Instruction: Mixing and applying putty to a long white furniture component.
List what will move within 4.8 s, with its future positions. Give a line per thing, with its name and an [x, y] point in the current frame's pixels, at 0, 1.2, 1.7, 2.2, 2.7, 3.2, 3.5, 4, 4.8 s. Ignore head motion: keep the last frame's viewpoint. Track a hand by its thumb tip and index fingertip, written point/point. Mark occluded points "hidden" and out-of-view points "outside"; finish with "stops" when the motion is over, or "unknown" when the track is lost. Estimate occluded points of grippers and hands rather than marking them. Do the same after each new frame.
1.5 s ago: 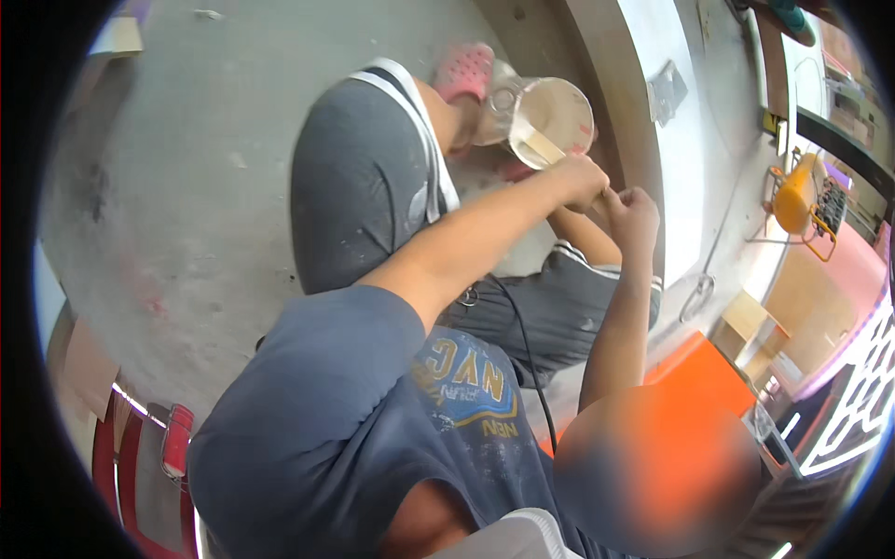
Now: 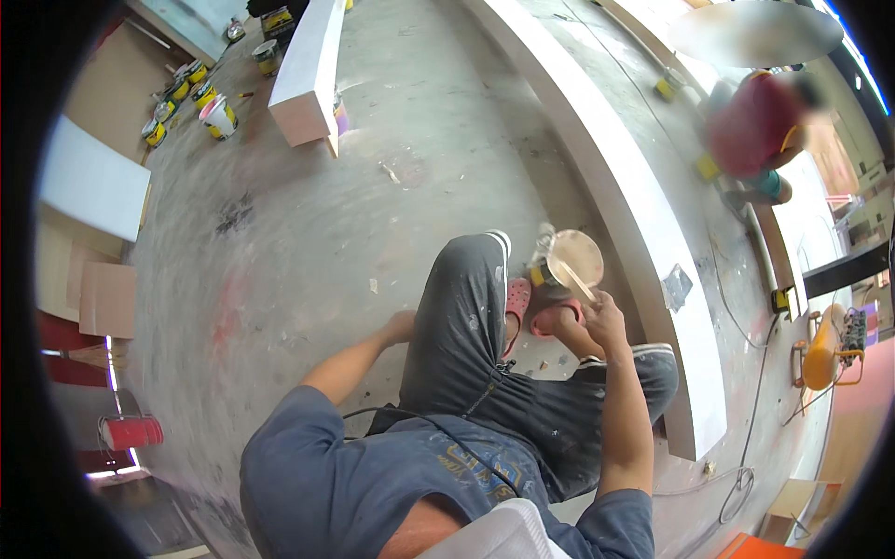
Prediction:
open yellow-green can of putty: [569, 264] [583, 205] [560, 223] [556, 229] [552, 241] [552, 241] [536, 248] [552, 205] [552, 205]
wooden stirring stick: [578, 284] [578, 208] [581, 209] [551, 257] [569, 224] [561, 204] [570, 217] [562, 221] [562, 221]
wide metal scraper with putty-crusted grip: [677, 288] [677, 288] [677, 288] [677, 288] [677, 288] [677, 288] [677, 288] [677, 288] [661, 305]
left hand: [425, 333]/[421, 327] [444, 327]/[442, 332] [453, 316]/[451, 321] [370, 267]/[366, 239] [487, 339]/[512, 330] [488, 248]/[494, 259] [505, 268]/[525, 271] [495, 234]/[507, 250] [637, 309]/[633, 305]
right hand: [585, 306]/[592, 304] [575, 204]/[581, 198] [595, 197]/[593, 193] [542, 256]/[543, 246] [569, 214]/[571, 211] [551, 189]/[553, 189] [563, 209]/[565, 208] [586, 241]/[595, 215] [664, 311]/[668, 305]

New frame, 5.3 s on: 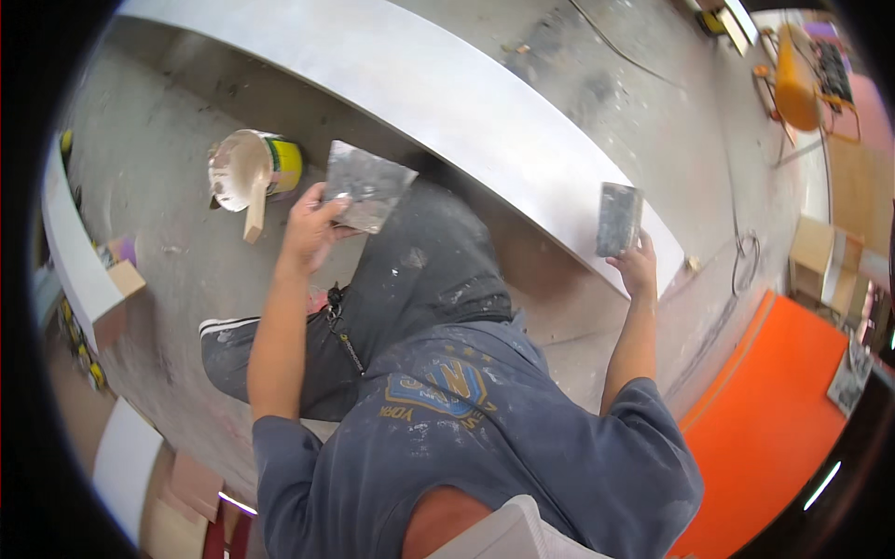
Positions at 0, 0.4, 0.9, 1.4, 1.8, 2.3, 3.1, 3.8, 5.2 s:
wide metal scraper with putty-crusted grip: [366, 187] [342, 220] [315, 228] [338, 225] [361, 218] [309, 256] [277, 273] [250, 231] [229, 226]
dark metal scraper: [620, 219] [595, 201] [422, 141] [646, 203] [559, 205] [662, 279] [375, 32] [570, 121] outside
left hand: [346, 201]/[349, 190] [317, 228]/[322, 205] [288, 236]/[289, 216] [305, 229]/[307, 215] [323, 220]/[324, 206] [282, 248]/[281, 227] [308, 314]/[306, 299] [300, 280]/[295, 260] [287, 277]/[283, 250]
right hand: [619, 249]/[631, 227] [585, 218]/[611, 205] [427, 157]/[431, 130] [630, 208]/[648, 199] [551, 227]/[559, 198] [672, 307]/[679, 297] [368, 45]/[401, 7] [564, 114]/[599, 99] outside

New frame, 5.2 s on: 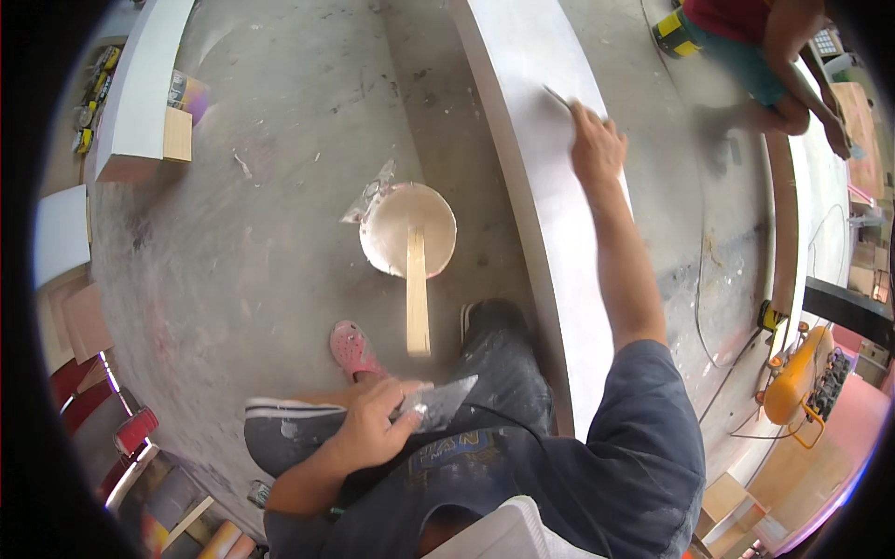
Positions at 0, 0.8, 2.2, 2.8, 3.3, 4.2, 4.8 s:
wide metal scraper with putty-crusted grip: [438, 404] [480, 407] [456, 438] [376, 423] [283, 425] [286, 385] [355, 379]
dark metal scraper: [564, 103] [524, 388] [445, 363] [389, 365] [363, 408] [369, 418] [432, 383]
left hand: [413, 414]/[421, 390] [469, 422]/[476, 408] [481, 469]/[418, 395] [409, 454]/[390, 411] [292, 434]/[297, 421] [302, 398]/[302, 387] [347, 397]/[350, 373]
right hand: [575, 132]/[564, 113] [517, 404]/[519, 389] [461, 361]/[433, 358] [403, 379]/[389, 348] [353, 419]/[351, 384] [366, 426]/[353, 401] [418, 400]/[418, 381]

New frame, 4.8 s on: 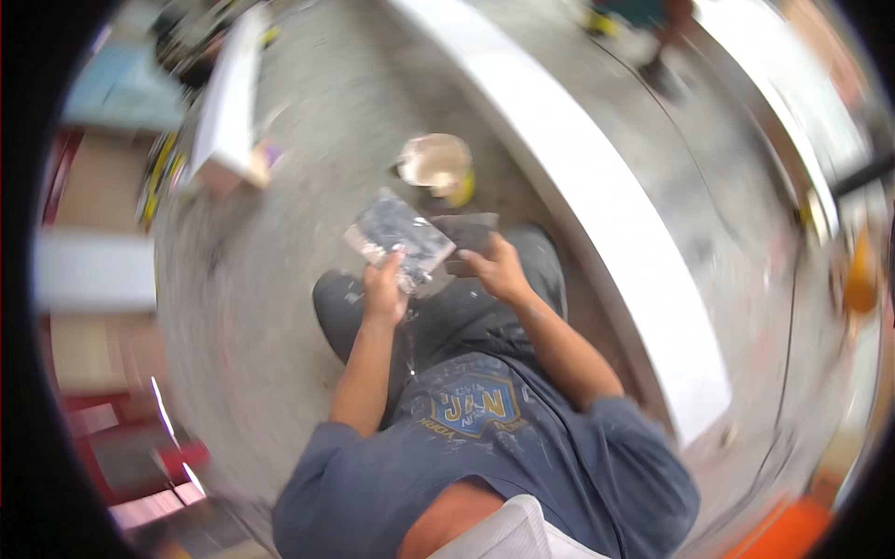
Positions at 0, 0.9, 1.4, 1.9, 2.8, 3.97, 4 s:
wooden stirring stick: [442, 184] [442, 184] [442, 184] [442, 184] [442, 184] [456, 162] [453, 157]
wide metal scraper with putty-crusted grip: [400, 240] [312, 250] [320, 293] [317, 283] [311, 330] [378, 304] [382, 300]
dark metal scraper: [467, 239] [395, 256] [358, 271] [352, 316] [316, 239] [477, 195] [475, 191]
left hand: [392, 255]/[396, 241] [303, 264]/[302, 252] [324, 312]/[324, 305] [327, 313]/[338, 300] [324, 340]/[322, 336] [381, 326]/[380, 318] [387, 323]/[385, 315]
right hand: [456, 256]/[456, 245] [403, 237]/[394, 234] [358, 252]/[351, 250] [351, 296]/[344, 297] [338, 252]/[315, 229] [457, 170]/[457, 147] [450, 163]/[450, 146]

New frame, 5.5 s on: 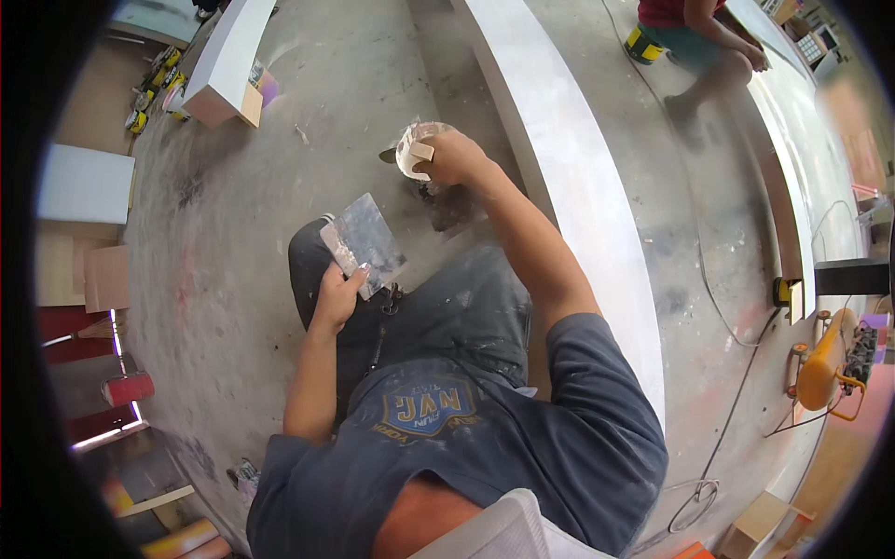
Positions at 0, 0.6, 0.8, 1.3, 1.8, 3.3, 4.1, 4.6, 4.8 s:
wooden stirring stick: [422, 151] [488, 165] [488, 177] [492, 132] [475, 139] [492, 135] stops
wide metal scraper with putty-crusted grip: [364, 245] [374, 246] [375, 238] [414, 175] [430, 168] stops
dark metal scraper: [450, 207] [492, 198] [493, 218] [501, 197] [464, 210] [536, 218] [483, 185] [470, 184] [473, 185]
left hand: [366, 269]/[364, 250] [372, 263]/[372, 248] [377, 251]/[377, 239] [414, 187]/[413, 174] [427, 183]/[426, 168] [426, 184]/[431, 176] [413, 182]/[427, 168] stops
right hand: [423, 169]/[420, 159] [489, 147]/[495, 149] [493, 155]/[498, 156] [487, 107]/[501, 105] [451, 127]/[467, 114] [532, 163]/[533, 186] [488, 186]/[489, 176] [481, 217]/[474, 181] [487, 221]/[469, 188]

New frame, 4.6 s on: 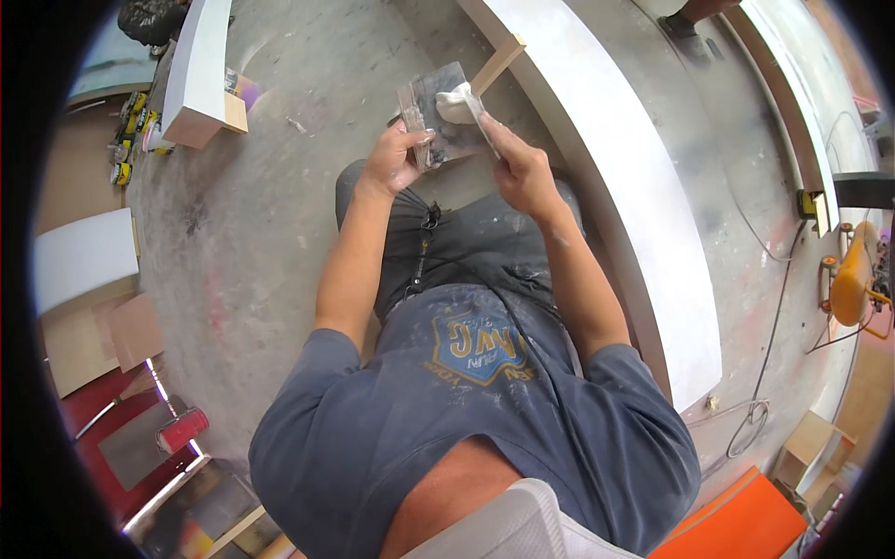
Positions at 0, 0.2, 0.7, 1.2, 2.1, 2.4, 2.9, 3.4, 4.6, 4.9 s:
wide metal scraper with putty-crusted grip: [441, 116] [437, 117] [445, 103] [579, 114] [582, 105] [605, 176] [682, 161] [657, 179] [724, 264] [724, 285]
dark metal scraper: [482, 123] [485, 123] [566, 143] [613, 175] [608, 146] [656, 144] [688, 215] [731, 218] [714, 385] [671, 413]
left hand: [429, 131]/[436, 112] [425, 133]/[432, 110] [438, 128]/[440, 101] [566, 161]/[573, 125] [563, 151]/[569, 119] [589, 191]/[600, 168] [655, 166]/[681, 180] [641, 182]/[654, 174] [711, 255]/[724, 250] [712, 272]/[720, 275]
right hand: [501, 155]/[487, 118] [507, 158]/[483, 127] [581, 165]/[582, 142] [624, 189]/[628, 172] [616, 160]/[615, 140] [666, 170]/[665, 151] [694, 240]/[696, 221] [725, 237]/[736, 224] [705, 392]/[712, 393] [689, 429]/[683, 415]

